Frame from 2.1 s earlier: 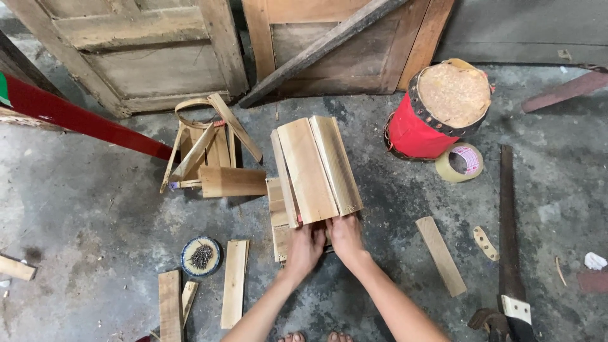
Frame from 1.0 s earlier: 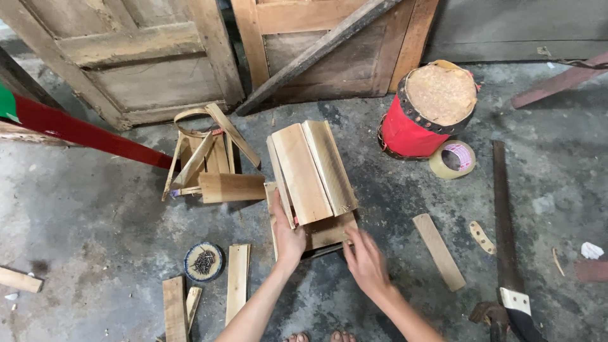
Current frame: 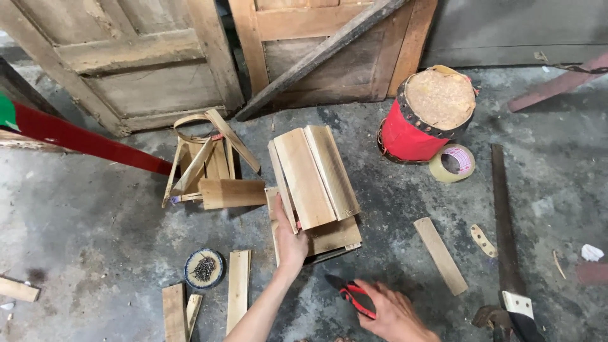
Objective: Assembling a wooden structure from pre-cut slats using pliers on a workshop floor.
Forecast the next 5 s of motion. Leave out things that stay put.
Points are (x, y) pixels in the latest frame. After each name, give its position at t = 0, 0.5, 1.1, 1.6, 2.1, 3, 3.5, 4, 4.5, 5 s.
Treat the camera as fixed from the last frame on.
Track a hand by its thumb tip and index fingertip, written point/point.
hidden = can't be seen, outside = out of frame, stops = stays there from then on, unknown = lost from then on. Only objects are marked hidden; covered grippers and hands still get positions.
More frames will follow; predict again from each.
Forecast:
red-handled pliers: (353, 294) (341, 241) (344, 242) (344, 241) (341, 242) (340, 247) (341, 242) stops
right hand: (363, 318)/(359, 282) (342, 256)/(346, 222) (344, 257)/(350, 225) (342, 255)/(355, 224) (342, 257)/(348, 225) (338, 264)/(347, 232) (341, 258)/(347, 227) (337, 253)/(352, 222) (336, 256)/(346, 224) (342, 258)/(349, 225)

